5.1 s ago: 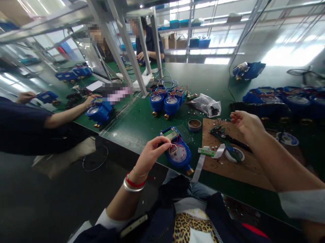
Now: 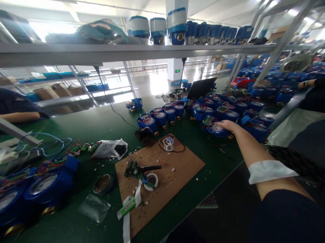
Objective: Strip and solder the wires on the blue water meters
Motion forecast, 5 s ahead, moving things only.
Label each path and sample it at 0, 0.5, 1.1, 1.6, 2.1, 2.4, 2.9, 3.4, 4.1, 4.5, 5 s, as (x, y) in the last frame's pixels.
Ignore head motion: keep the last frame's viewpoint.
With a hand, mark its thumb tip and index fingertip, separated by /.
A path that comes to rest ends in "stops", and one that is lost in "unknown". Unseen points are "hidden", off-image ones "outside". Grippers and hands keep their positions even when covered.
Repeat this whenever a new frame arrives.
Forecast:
blue water meter: hidden (208, 133) (159, 194) outside outside outside outside outside outside outside outside
green and black wire stripper: (141, 170) (141, 170) (141, 170) (141, 170) (141, 170) (141, 170) (141, 170) (141, 170) (141, 170) (141, 170) (137, 176)

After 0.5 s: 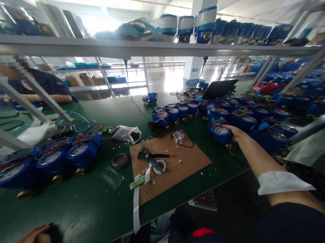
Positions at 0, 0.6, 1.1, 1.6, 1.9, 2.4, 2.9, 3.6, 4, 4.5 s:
blue water meter: (220, 132) (170, 172) (77, 236) (80, 231) outside outside outside outside outside outside
right hand: (225, 125)/(221, 130) (172, 164)/(168, 167) (80, 228)/(81, 226) (86, 230)/(87, 227) unknown

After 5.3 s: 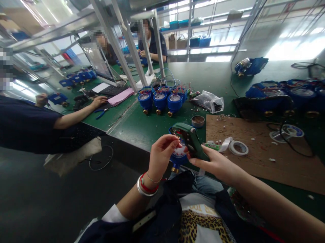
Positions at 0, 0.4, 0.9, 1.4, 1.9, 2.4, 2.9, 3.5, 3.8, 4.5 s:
blue water meter: (178, 148) (178, 149) (179, 146) (178, 146) (178, 147) (178, 147) (178, 147) (180, 144) (181, 144) (177, 136)
green and black wire stripper: (192, 142) (189, 141) (199, 142) (197, 146) (197, 147) (197, 147) (197, 144) (212, 146) (213, 150) (205, 150)
left hand: (179, 142)/(179, 141) (181, 144)/(181, 145) (178, 141)/(179, 142) (177, 139)/(177, 142) (177, 140)/(176, 142) (177, 141)/(175, 144) (175, 140)/(174, 143) (157, 130)/(162, 127) (172, 125)/(176, 121) (161, 139)/(159, 135)
right hand: (190, 160)/(185, 154) (185, 155)/(188, 159) (199, 158)/(191, 158) (201, 161)/(196, 168) (202, 161)/(197, 168) (201, 163)/(198, 170) (198, 160)/(201, 168) (210, 161)/(199, 158) (210, 164)/(200, 160) (199, 161)/(191, 159)

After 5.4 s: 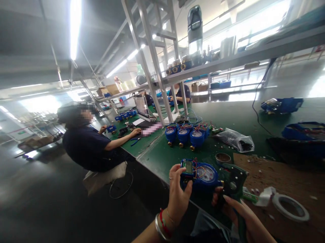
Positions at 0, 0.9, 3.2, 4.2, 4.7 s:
blue water meter: (201, 175) (205, 174) (211, 176) (203, 176) (203, 175)
green and black wire stripper: (232, 189) (245, 196) hidden (240, 189) (238, 188)
left hand: (188, 181)/(186, 171) (197, 180)/(197, 179) (191, 177)/(195, 178) (193, 182)/(194, 181) (190, 179)/(193, 180)
right hand: (224, 196)/(218, 193) (237, 206)/(228, 199) unknown

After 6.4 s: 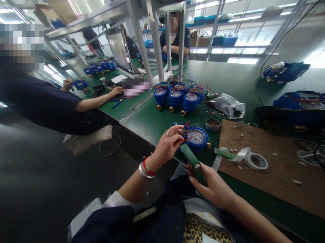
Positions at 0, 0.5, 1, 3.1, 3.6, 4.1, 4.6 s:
blue water meter: (193, 138) (192, 138) (191, 140) (201, 139) (196, 139) stops
green and black wire stripper: (193, 163) (200, 160) (220, 168) (254, 137) stops
small dark-handled pliers: hidden hidden hidden hidden outside (256, 191) (191, 162)
left hand: (183, 141)/(184, 142) (182, 143)/(183, 145) (180, 145)/(182, 146) (189, 146)/(186, 145) (179, 145)/(180, 146) stops
right hand: (192, 178)/(189, 173) (195, 174)/(192, 177) (212, 183)/(203, 180) unknown

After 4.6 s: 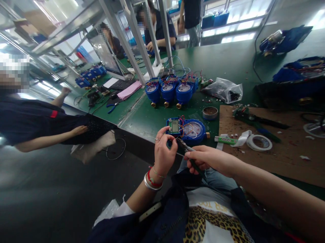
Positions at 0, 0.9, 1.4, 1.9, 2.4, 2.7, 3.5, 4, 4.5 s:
small dark-handled pliers: (190, 155) (190, 151) (222, 151) (231, 134) (225, 133) (224, 132) hidden hidden hidden
left hand: (174, 140)/(175, 141) (173, 139)/(175, 139) (173, 136)/(170, 117) (176, 137)/(175, 117) (176, 134)/(172, 113) (179, 142)/(171, 122) (174, 146)/(155, 133) (173, 143)/(156, 129) (168, 141)/(152, 127)
right hand: (184, 155)/(186, 161) (183, 151)/(186, 158) (215, 155)/(213, 156) (229, 139)/(232, 134) (226, 137)/(232, 132) (225, 136)/(232, 129) (180, 135)/(177, 136) (179, 137)/(175, 137) (180, 130)/(179, 131)

